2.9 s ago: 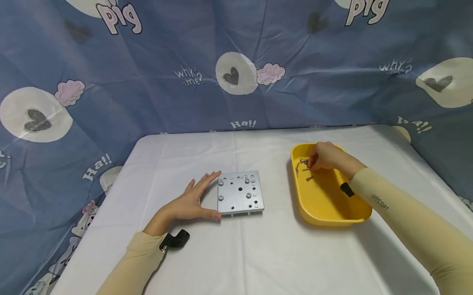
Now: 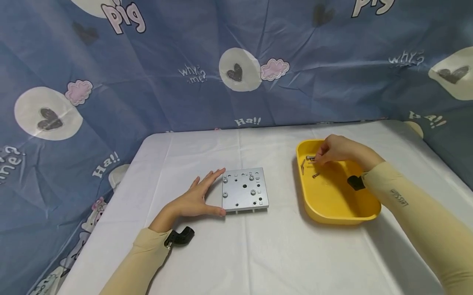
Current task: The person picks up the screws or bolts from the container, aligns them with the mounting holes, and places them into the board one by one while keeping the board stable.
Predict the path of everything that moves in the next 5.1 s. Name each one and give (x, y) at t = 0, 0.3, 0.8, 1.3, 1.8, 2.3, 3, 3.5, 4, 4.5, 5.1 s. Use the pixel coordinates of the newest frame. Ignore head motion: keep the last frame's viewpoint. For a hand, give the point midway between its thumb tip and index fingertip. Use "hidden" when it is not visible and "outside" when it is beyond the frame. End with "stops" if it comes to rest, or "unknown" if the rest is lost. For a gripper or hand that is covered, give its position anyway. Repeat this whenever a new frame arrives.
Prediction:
slim silver screw: (312, 164) (307, 159) (296, 152) (284, 150) (268, 155) (256, 160) (244, 169) stops
right hand: (313, 162) (306, 155) (290, 148) (279, 146) (262, 151) (251, 155) (239, 164) (238, 167) stops

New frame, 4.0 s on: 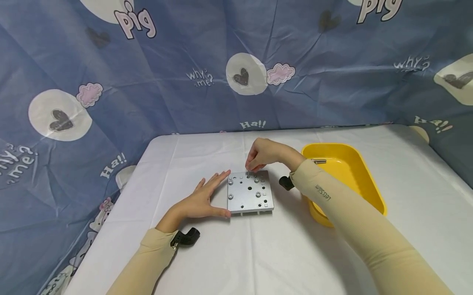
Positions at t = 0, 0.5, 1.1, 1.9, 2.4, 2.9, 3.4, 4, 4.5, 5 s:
right hand: (243, 169) (243, 170) (244, 169) (244, 169) (249, 167) (259, 163) (272, 157) (287, 153) (295, 155) (304, 156)

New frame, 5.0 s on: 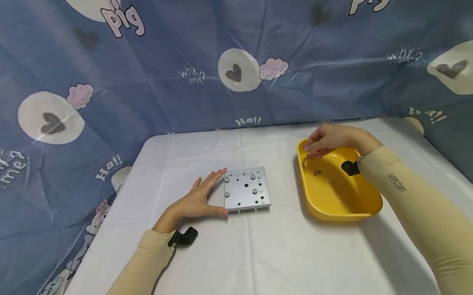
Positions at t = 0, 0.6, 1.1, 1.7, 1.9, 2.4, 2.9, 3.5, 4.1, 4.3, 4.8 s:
slim silver screw: hidden hidden hidden hidden (314, 158) (315, 161) (318, 164) (321, 165) stops
right hand: (300, 152) (305, 157) (309, 159) (308, 159) (310, 161) (310, 163) (315, 166) (322, 169) stops

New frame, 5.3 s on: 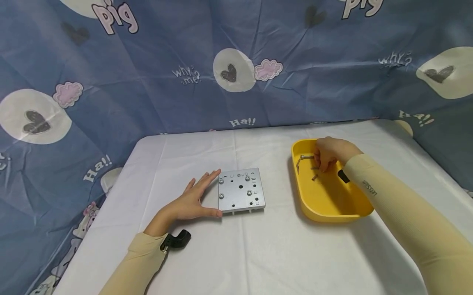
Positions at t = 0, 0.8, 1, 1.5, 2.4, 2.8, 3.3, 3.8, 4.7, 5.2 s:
slim silver screw: (315, 169) (314, 167) (314, 167) (316, 167) (292, 152) (272, 152) (256, 166) (253, 170) stops
right hand: (316, 169) (316, 168) (315, 168) (317, 166) (290, 150) (270, 150) (254, 163) (251, 167) stops

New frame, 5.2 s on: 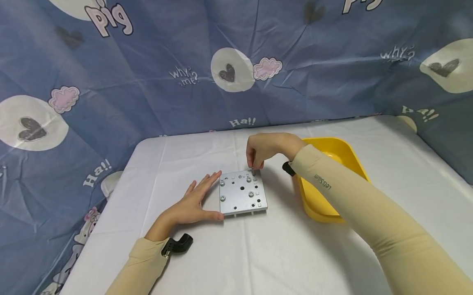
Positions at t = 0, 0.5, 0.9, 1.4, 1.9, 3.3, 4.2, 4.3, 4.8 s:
right hand: (251, 169) (256, 165) (267, 160) (280, 158) (289, 157) (311, 176) (317, 176) (316, 176) (311, 174)

